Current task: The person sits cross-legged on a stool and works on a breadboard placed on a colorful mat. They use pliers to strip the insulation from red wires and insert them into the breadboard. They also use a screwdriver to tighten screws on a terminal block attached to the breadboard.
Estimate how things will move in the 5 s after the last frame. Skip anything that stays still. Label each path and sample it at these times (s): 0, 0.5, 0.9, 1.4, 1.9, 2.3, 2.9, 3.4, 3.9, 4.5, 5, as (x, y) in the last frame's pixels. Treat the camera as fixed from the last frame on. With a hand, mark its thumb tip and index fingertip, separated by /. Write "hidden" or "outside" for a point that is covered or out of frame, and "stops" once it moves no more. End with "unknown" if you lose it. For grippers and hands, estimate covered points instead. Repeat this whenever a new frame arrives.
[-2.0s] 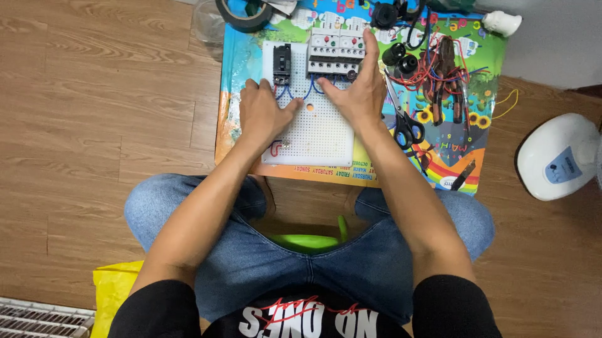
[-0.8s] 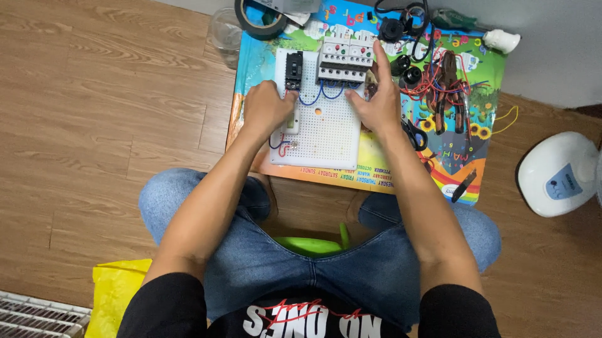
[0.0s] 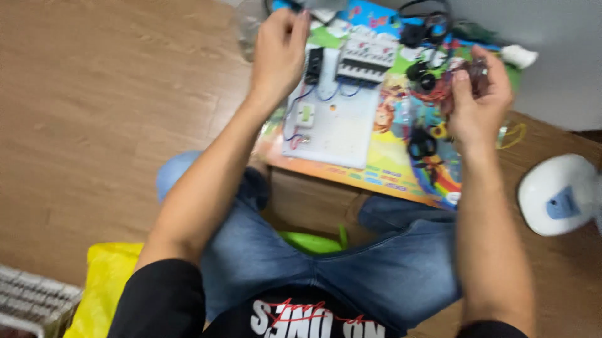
dark red-handled screwdriver: (478, 73) (490, 67) (462, 90) (427, 105) (432, 105) (429, 112) (428, 120) (422, 125) (402, 142) (439, 141) (428, 143)
short red wire: hidden hidden hidden hidden hidden hidden hidden hidden (396, 111) (389, 129) (379, 132)
left hand: (305, 13)/(299, 39) (289, 125)/(280, 125) (322, 79)/(333, 55) (348, 86)/(338, 100) (347, 94)/(361, 86) (359, 97)/(365, 95) (365, 105)/(368, 105) (368, 116)/(369, 114) (393, 122)/(396, 113) (387, 129)/(392, 129) (380, 131)/(386, 132)
right hand: (460, 70)/(472, 52) (476, 74)/(484, 71) (449, 94)/(448, 92) (425, 114)/(426, 110) (427, 114)/(429, 109) (427, 122)/(428, 119) (428, 128)/(428, 123) (426, 132)/(428, 128) (390, 129)/(396, 136) (412, 112)/(410, 111) (403, 117)/(404, 124)

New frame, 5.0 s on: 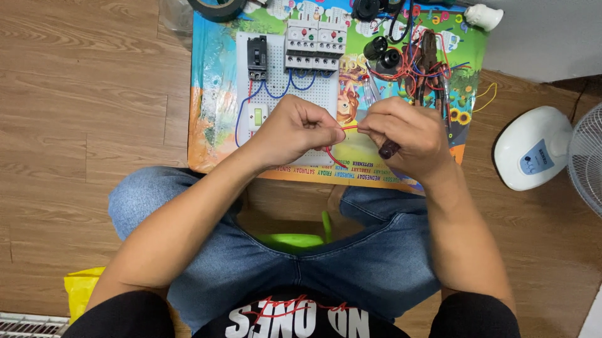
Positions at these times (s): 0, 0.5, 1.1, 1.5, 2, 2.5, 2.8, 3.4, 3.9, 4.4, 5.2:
dark red-handled screwdriver: (388, 148) (408, 132) (370, 144) (380, 122) (414, 80) (475, 70) (446, 77) (465, 83) (429, 100) (409, 105) (391, 112)
short red wire: (335, 139) (331, 127) (330, 125) (331, 111) (325, 121) (324, 102) (324, 98) (321, 94) (335, 107) (339, 111) (333, 106)
short red wire: hidden hidden hidden hidden hidden hidden hidden (442, 92) (380, 113) (363, 118) (349, 115)
left hand: (337, 135)/(343, 136) (333, 116)/(339, 117) (335, 113)/(337, 117) (332, 102)/(333, 106) (325, 116)/(322, 126) (318, 101)/(320, 111) (320, 97)/(320, 103) (319, 103)/(320, 108) (337, 114)/(339, 106) (341, 120)/(343, 119) (335, 114)/(339, 114)
right hand: (358, 121)/(361, 128) (362, 123)/(368, 99) (342, 125)/(338, 128) (343, 119)/(345, 117) (402, 83)/(393, 80) (461, 77)/(460, 74) (434, 86)/(442, 86) (444, 88)/(449, 92) (391, 103)/(395, 100) (374, 105)/(368, 105) (356, 117)/(356, 123)

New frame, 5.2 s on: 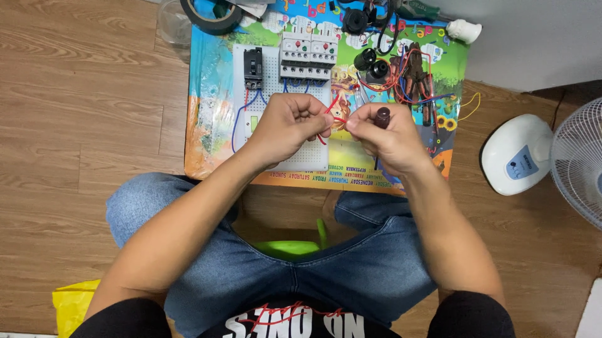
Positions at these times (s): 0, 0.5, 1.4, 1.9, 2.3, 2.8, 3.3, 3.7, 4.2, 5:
dark red-handled screwdriver: (382, 118) (370, 141) (372, 139) (362, 146) (357, 140) (361, 134) (386, 123) (377, 125) (389, 107) (379, 142)
short red wire: (327, 113) (320, 109) (316, 108) (316, 112) (316, 108) (317, 109) (322, 114) (325, 124) (325, 107) (320, 140)
short red wire: (342, 121) (341, 94) (333, 91) (333, 97) (332, 96) (331, 95) (340, 103) (340, 112) (367, 128) hidden
left hand: (329, 120)/(333, 120) (323, 97)/(326, 100) (317, 94)/(319, 98) (317, 97)/(320, 101) (317, 96)/(319, 100) (318, 98)/(319, 100) (324, 106)/(326, 108) (328, 115)/(329, 116) (324, 110)/(325, 103) (322, 137)/(329, 132)
right hand: (348, 123)/(349, 129) (331, 130)/(336, 119) (336, 122)/(339, 108) (325, 132)/(325, 128) (334, 116)/(332, 118) (329, 117)/(332, 118) (348, 112)/(352, 99) (347, 109)/(345, 110) (384, 118)/(381, 113) (343, 125)/(343, 125)

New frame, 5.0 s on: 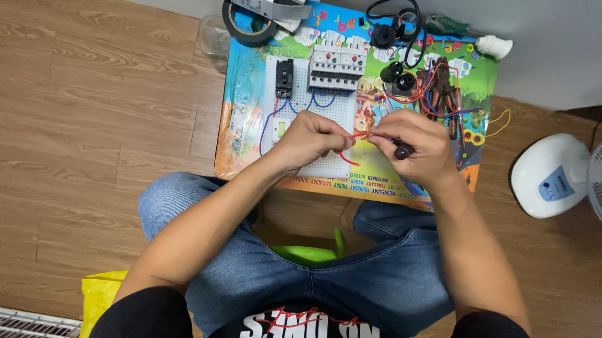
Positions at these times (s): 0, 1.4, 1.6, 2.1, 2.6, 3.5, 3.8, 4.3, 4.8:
dark red-handled screwdriver: (403, 150) (394, 124) (395, 122) (396, 120) (389, 108) (341, 40) (340, 40) (319, 41) (325, 40)
short red wire: (344, 146) (338, 127) (339, 118) (345, 123) (343, 117) (324, 100) (325, 101) (325, 95) (325, 94)
left hand: (346, 144)/(353, 140) (338, 120)/(343, 117) (335, 112)/(336, 106) (339, 112)/(342, 115) (335, 112)/(337, 110) (319, 94)/(322, 101) (320, 92)/(320, 104) (320, 86)/(324, 93) (320, 85)/(324, 94)
right hand: (368, 132)/(368, 132) (355, 124)/(360, 104) (355, 126)/(359, 106) (361, 118)/(361, 114) (356, 109)/(357, 106) (337, 38)/(345, 21) (336, 37)/(342, 21) (325, 42)/(314, 13) (334, 36)/(323, 9)

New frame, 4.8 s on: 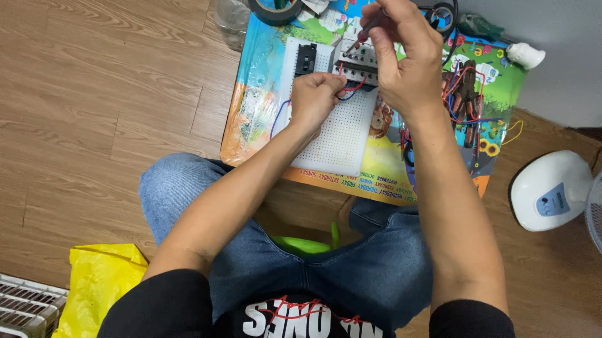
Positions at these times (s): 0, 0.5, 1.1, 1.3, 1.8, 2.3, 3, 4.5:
dark red-handled screwdriver: (368, 30) (367, 33) (369, 33) (368, 32) (371, 30) (357, 35) (354, 47) (353, 45)
right hand: (377, 27)/outside (374, 30)/(368, 4) (377, 31)/(368, 8) (371, 29)/outside (359, 26)/outside (358, 29)/(355, 2) stops

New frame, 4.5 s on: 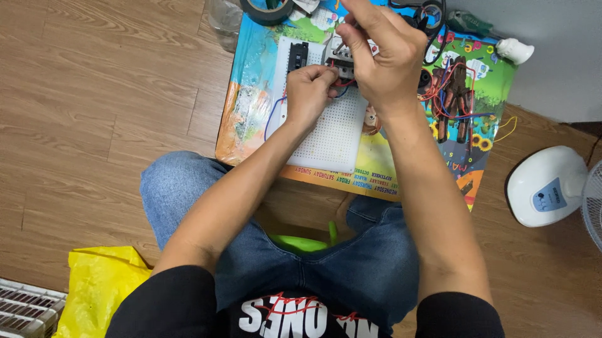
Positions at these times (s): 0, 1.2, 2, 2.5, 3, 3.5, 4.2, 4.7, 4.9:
white breadboard with breakers: (325, 108) (325, 108) (322, 106) (317, 115) (304, 113) stops
dark red-handled screwdriver: (341, 39) (368, 16) (366, 130) (353, 144) (395, 48) (386, 48) (379, 51) stops
left hand: (335, 70)/(338, 80) (339, 70)/(340, 81) (325, 104)/(299, 86) (318, 105)/(292, 79) (339, 95)/(335, 96) (343, 92)/(334, 101) (346, 85)/(336, 99) (344, 86)/(338, 94) (347, 85)/(341, 94)
right hand: (345, 19)/outside (356, 18)/outside (349, 135)/(367, 142) (336, 149)/(345, 151) (397, 41)/(407, 17) (386, 41)/(392, 20) (383, 49)/(392, 17) (378, 50)/(384, 19) (391, 48)/(392, 11)

